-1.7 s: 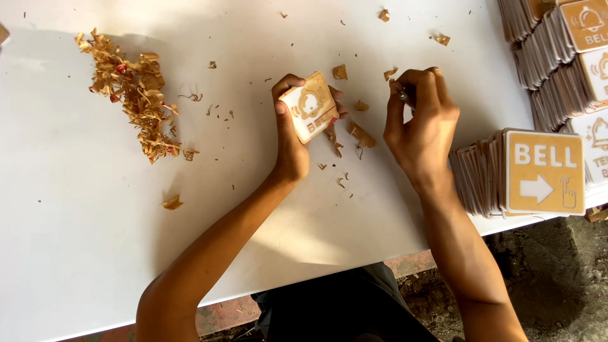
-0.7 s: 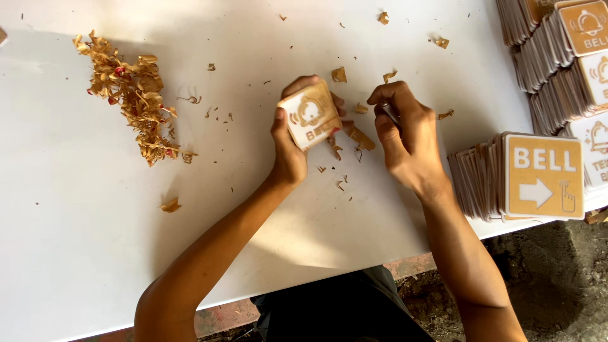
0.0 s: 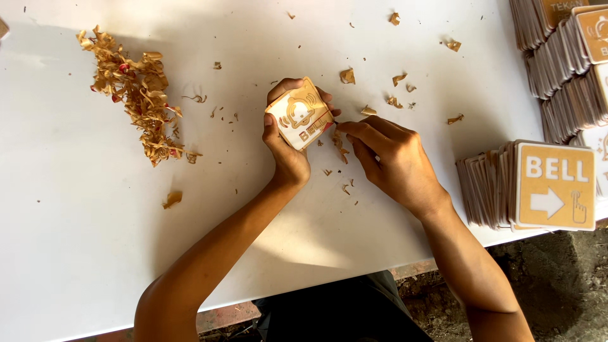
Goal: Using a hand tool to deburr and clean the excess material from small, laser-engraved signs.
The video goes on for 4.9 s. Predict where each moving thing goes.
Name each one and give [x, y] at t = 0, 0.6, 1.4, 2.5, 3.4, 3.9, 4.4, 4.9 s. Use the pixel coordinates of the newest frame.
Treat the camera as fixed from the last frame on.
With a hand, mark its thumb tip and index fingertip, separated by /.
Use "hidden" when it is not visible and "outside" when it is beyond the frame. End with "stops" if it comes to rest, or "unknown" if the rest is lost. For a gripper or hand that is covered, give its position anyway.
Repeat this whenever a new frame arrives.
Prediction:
small square white and gold BELL sign: [300, 113] [299, 113] [301, 113] [312, 118] [312, 122] [313, 126] [315, 125] [325, 127]
left hand: [262, 114]/[298, 82] [261, 115]/[298, 87] [263, 114]/[300, 84] [278, 109]/[319, 83] [278, 112]/[322, 94] [285, 119]/[328, 97] [295, 122]/[336, 87] [304, 130]/[342, 87]

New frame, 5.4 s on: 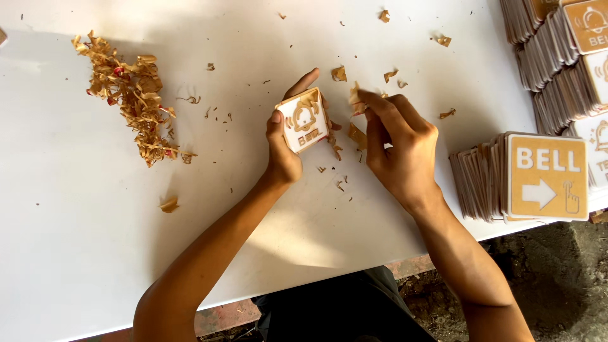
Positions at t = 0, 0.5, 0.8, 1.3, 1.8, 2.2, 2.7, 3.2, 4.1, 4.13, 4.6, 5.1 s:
slim metal craft knife: [378, 110] [369, 112] [368, 106] [346, 137] [348, 139] [360, 122] [354, 123] [357, 113] [358, 111] [360, 109] [362, 124] [356, 120]
left hand: [273, 113]/[314, 72] [274, 104]/[318, 76] [267, 108]/[315, 74] [259, 102]/[310, 72] [265, 96]/[314, 74] [264, 94]/[309, 74] [271, 91]/[316, 75] [270, 92]/[314, 76] [279, 95]/[320, 83] [279, 95]/[321, 83] [287, 98]/[335, 90] [278, 98]/[330, 83]
right hand: [375, 109]/[360, 98] [373, 114]/[388, 69] [371, 108]/[361, 95] [349, 132]/[346, 99] [350, 129]/[346, 97] [355, 118]/[358, 88] [347, 122]/[346, 98] [356, 115]/[352, 97] [356, 113]/[352, 94] [358, 112]/[354, 92] [350, 119]/[344, 113] [354, 119]/[346, 119]

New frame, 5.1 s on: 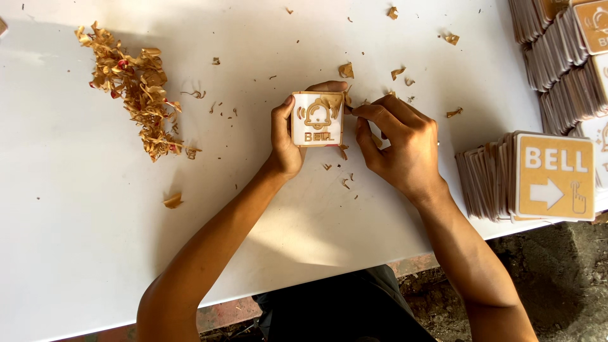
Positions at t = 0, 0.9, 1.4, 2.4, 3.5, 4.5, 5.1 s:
small square white and gold BELL sign: [317, 119] [322, 123] [325, 126] [314, 115] [313, 116] [304, 112] [303, 110]
slim metal craft knife: [366, 117] [370, 125] [374, 128] [407, 104] [408, 109] [346, 135] [345, 133]
left hand: [289, 93]/[341, 79] [297, 102]/[350, 89] [302, 103]/[352, 91] [288, 94]/[337, 69] [281, 95]/[339, 71] [278, 93]/[326, 70] [276, 96]/[322, 77]
right hand: [364, 116]/[356, 116] [363, 116]/[355, 120] [364, 114]/[353, 111] [396, 105]/[385, 88] [384, 106]/[388, 80] [341, 138]/[327, 132] [335, 137]/[324, 131]

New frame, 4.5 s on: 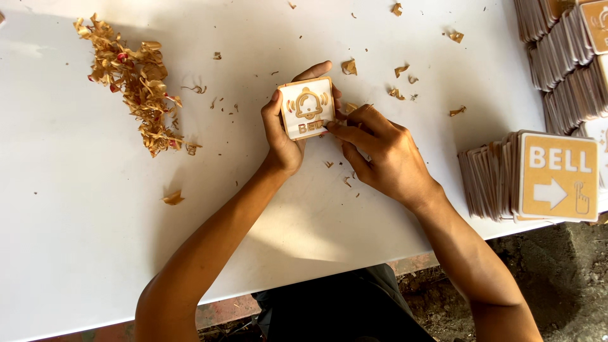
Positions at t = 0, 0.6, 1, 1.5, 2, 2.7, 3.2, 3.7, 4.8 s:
slim metal craft knife: [350, 132] [348, 130] [345, 128] [377, 114] [345, 137] [351, 135] [357, 132] [342, 141] [338, 144]
left hand: [281, 89]/[330, 66] [279, 92]/[326, 73] [281, 93]/[328, 74] [277, 93]/[326, 67] [278, 91]/[324, 67] [272, 87]/[319, 65] [273, 86]/[319, 66] [279, 90]/[327, 69] [274, 92]/[319, 76]
right hand: [345, 135]/[330, 129] [338, 134]/[327, 128] [339, 134]/[325, 121] [368, 113]/[359, 94] [342, 138]/[327, 122] [343, 137]/[337, 123] [347, 134]/[342, 118] [339, 136]/[324, 131] [332, 138]/[321, 132]

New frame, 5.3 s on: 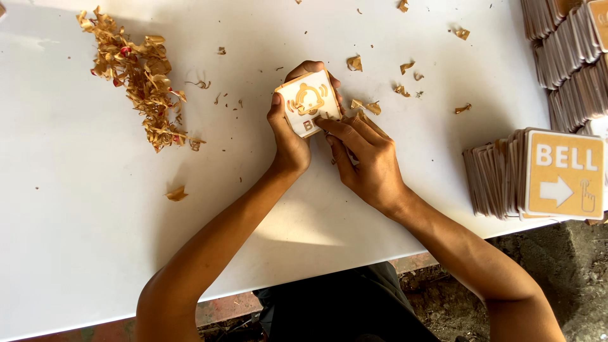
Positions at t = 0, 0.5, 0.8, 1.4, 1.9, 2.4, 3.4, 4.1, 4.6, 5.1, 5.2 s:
small square white and gold BELL sign: [309, 104] [309, 104] [312, 105] [318, 108] [323, 113] [326, 115] [328, 115] [337, 121] [322, 114] stops
slim metal craft knife: [337, 139] [363, 135] [355, 132] [364, 129] [361, 135] [362, 136] [359, 130] [349, 145] [361, 160] [357, 157] [362, 163]
left hand: [280, 91]/[322, 73] [281, 91]/[325, 72] [284, 91]/[329, 70] [284, 88]/[335, 65] [296, 95]/[346, 78] [300, 94]/[354, 83] [302, 95]/[353, 84] [317, 114]/[363, 94] [291, 105]/[343, 78] stops
right hand: [335, 136]/[322, 123] [350, 129]/[339, 118] [350, 131]/[341, 108] [357, 123]/[348, 115] [349, 133]/[336, 135] [348, 136]/[337, 138] [342, 141]/[341, 126] [341, 145]/[343, 141] [343, 154]/[346, 149] [345, 154]/[333, 129] [345, 158]/[333, 141]

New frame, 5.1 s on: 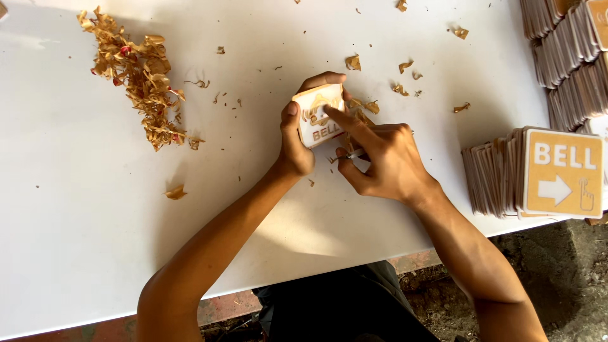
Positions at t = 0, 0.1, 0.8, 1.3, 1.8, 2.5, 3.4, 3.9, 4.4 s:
small square white and gold BELL sign: [319, 115] [317, 113] [327, 120] [329, 121] [331, 121] [333, 121] [327, 116] [330, 114] [370, 106]
slim metal craft knife: [354, 155] [359, 161] [350, 159] [364, 139] [350, 131] [349, 131] [394, 112] [388, 111] [408, 111]
left hand: [288, 105]/[339, 76] [287, 106]/[338, 76] [303, 112]/[354, 83] [301, 112]/[358, 87] [305, 115]/[361, 93] [308, 112]/[362, 89] [310, 104]/[362, 77] [308, 99]/[357, 70] [333, 97]/[390, 61]
right hand: [342, 152]/[330, 128] [342, 156]/[330, 139] [336, 162]/[325, 133] [353, 151]/[340, 129] [345, 131]/[336, 131] [344, 130]/[334, 130] [377, 108]/[378, 102] [362, 122]/[375, 125] [363, 124]/[401, 122]

